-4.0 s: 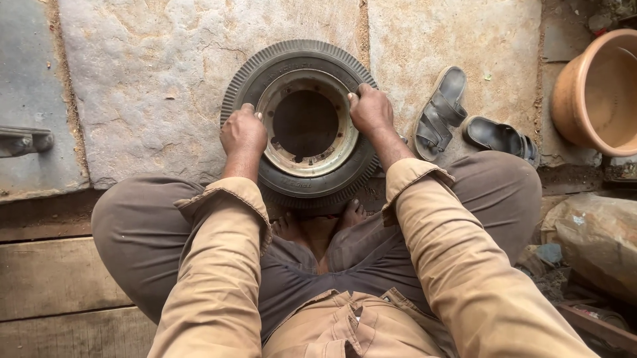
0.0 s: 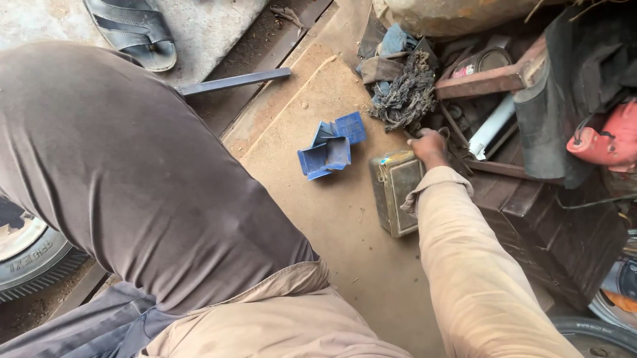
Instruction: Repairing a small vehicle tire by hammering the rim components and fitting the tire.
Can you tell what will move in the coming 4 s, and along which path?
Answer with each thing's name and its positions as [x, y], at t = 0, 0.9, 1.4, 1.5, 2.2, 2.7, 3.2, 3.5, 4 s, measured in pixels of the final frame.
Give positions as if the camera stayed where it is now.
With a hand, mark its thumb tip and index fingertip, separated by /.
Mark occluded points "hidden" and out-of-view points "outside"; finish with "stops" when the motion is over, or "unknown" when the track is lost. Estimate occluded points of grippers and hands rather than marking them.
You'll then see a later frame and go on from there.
small black tire with metal rim: [25, 244] [25, 244] [25, 244] [25, 244] [25, 244] outside outside stops
metal pliers: hidden [394, 85] outside outside outside [38, 199] [40, 197] [40, 197] [34, 200]
right hand: [410, 141]/[419, 133] [378, 107]/[380, 117] outside outside outside [62, 199]/[72, 183] [57, 197]/[76, 185] [57, 197]/[73, 184] [54, 200]/[74, 192]

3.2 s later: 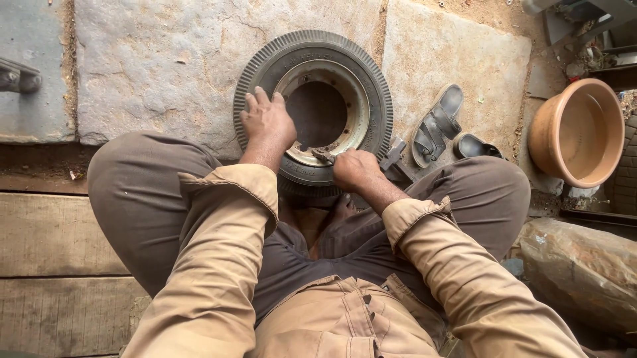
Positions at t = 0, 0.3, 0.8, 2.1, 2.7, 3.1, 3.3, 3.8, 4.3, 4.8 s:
small black tire with metal rim: [313, 111] [312, 110] [313, 110] [313, 107] [311, 106] [311, 105] [309, 105] [309, 106] [318, 108] [320, 101]
metal pliers: [327, 157] [326, 156] [326, 155] [325, 155] [324, 156] [323, 155] [322, 155] [322, 157] [386, 101] [384, 48]
left hand: [281, 126]/[271, 99] [284, 140]/[274, 86] [283, 138]/[275, 86] [294, 142]/[275, 85] [289, 138]/[274, 82] [293, 142]/[274, 83] [294, 143]/[273, 84] [295, 143]/[273, 84] [281, 122]/[271, 78] [293, 68]/[230, 51]
right hand: [342, 169]/[346, 170] [341, 168]/[344, 167] [342, 169]/[344, 172] [339, 164]/[345, 155] [337, 172]/[345, 166] [337, 172]/[343, 170] [337, 172]/[344, 170] [336, 171]/[344, 172] [393, 129]/[391, 133] [363, 65]/[386, 74]

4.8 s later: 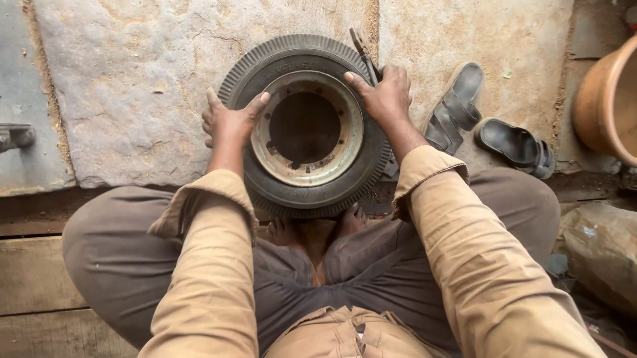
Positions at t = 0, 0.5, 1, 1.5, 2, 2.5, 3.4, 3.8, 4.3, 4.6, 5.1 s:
metal pliers: [366, 58] [359, 45] [369, 60] [436, 134] [438, 142] stops
steel hammer with long handle: [392, 167] [392, 167] [392, 167] [392, 167] [392, 167] [412, 169] [374, 44] [327, 74] [307, 75] [300, 91] [371, 103]
left hand: [268, 96]/[204, 89] [270, 92]/[217, 89] [277, 93]/[218, 88] [269, 97]/[215, 91] [275, 132]/[232, 86] [273, 139]/[231, 90] [264, 141]/[228, 91] [266, 141]/[230, 92] [270, 140]/[233, 93] [273, 141]/[235, 93] [276, 146]/[236, 94]
right hand: [348, 77]/[378, 81] [340, 80]/[372, 73] [357, 77]/[385, 76] [422, 148]/[435, 150] [429, 158]/[450, 141] [411, 179]/[424, 170] [376, 65]/[368, 56] [326, 81]/[330, 95] [307, 80]/[311, 98] [303, 95]/[314, 100] [367, 94]/[377, 116]

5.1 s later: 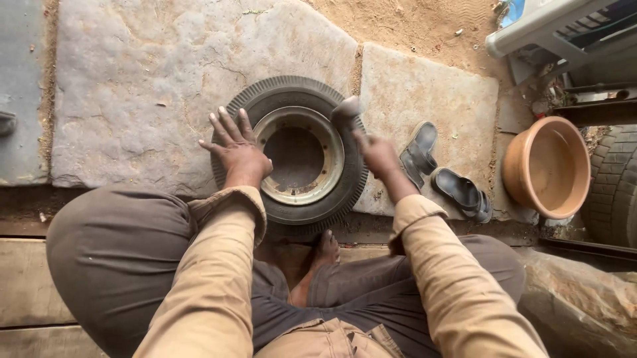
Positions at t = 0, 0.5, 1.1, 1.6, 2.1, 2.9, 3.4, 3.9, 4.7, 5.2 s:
steel hammer with long handle: [359, 134] [377, 171] [267, 122] [314, 112] [378, 179] [326, 224] [412, 164] [410, 145] [460, 182] [460, 182]
left hand: [264, 163]/[236, 110] [265, 161]/[235, 107] [253, 153]/[190, 135] [253, 154]/[200, 133] [256, 157]/[201, 135] [252, 156]/[201, 135] [255, 156]/[205, 135] [249, 156]/[198, 135] [329, 170]/[336, 136] unknown
right hand: [355, 128]/[359, 148] [360, 171]/[368, 174] [274, 124]/[274, 120] [325, 118]/[327, 126] [368, 180]/[375, 178] [304, 203]/[320, 200] [364, 157]/[374, 164] [388, 163]/[391, 147] [351, 159]/[358, 148] [351, 164]/[362, 148]

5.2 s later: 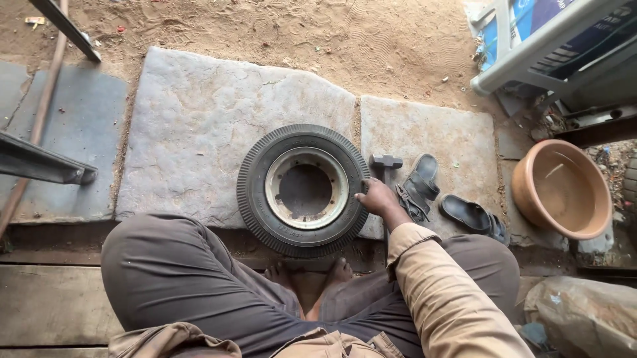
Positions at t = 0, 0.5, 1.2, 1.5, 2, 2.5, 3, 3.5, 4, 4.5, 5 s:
small black tire with metal rim: [304, 190] [297, 189] [301, 194] [302, 188] [283, 174] [272, 178] [287, 189] [299, 179] [304, 182] [293, 172] [302, 165]
right hand: [356, 196]/[364, 181] [352, 193]/[361, 177] [375, 195]/[351, 210] [406, 173]/[380, 185] [364, 170]/[363, 174] [340, 193]/[345, 179] [384, 164]/[365, 169] [381, 168]/[358, 165] [343, 141]/[349, 126] [394, 161]/[378, 158] [414, 129]/[373, 136]

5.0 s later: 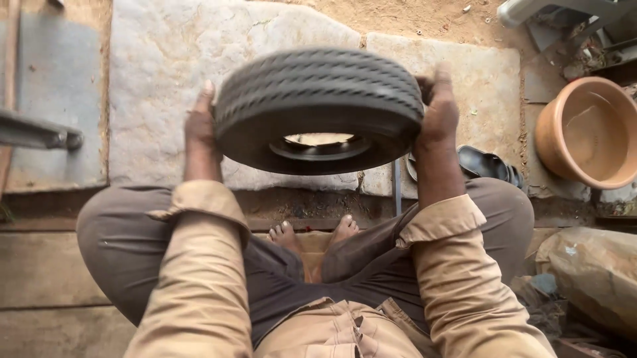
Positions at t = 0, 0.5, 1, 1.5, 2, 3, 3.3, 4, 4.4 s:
small black tire with metal rim: [317, 111] [311, 113] [310, 114] [311, 112] [314, 112] [312, 110] [312, 110] [314, 99] [314, 93]
left hand: [209, 85]/[229, 95] [211, 74]/[228, 84] [214, 77]/[231, 90] [217, 75]/[233, 89] [216, 76]/[230, 91] [218, 76]/[234, 91] [218, 77]/[234, 89] [218, 71]/[232, 79] [215, 67]/[215, 64]
right hand: [449, 67]/[399, 77] [392, 94]/[393, 65] [395, 89]/[394, 73] [400, 87]/[396, 71] [401, 89]/[397, 73] [403, 86]/[398, 70] [402, 86]/[399, 70] [396, 89]/[403, 71] [394, 89]/[404, 70]

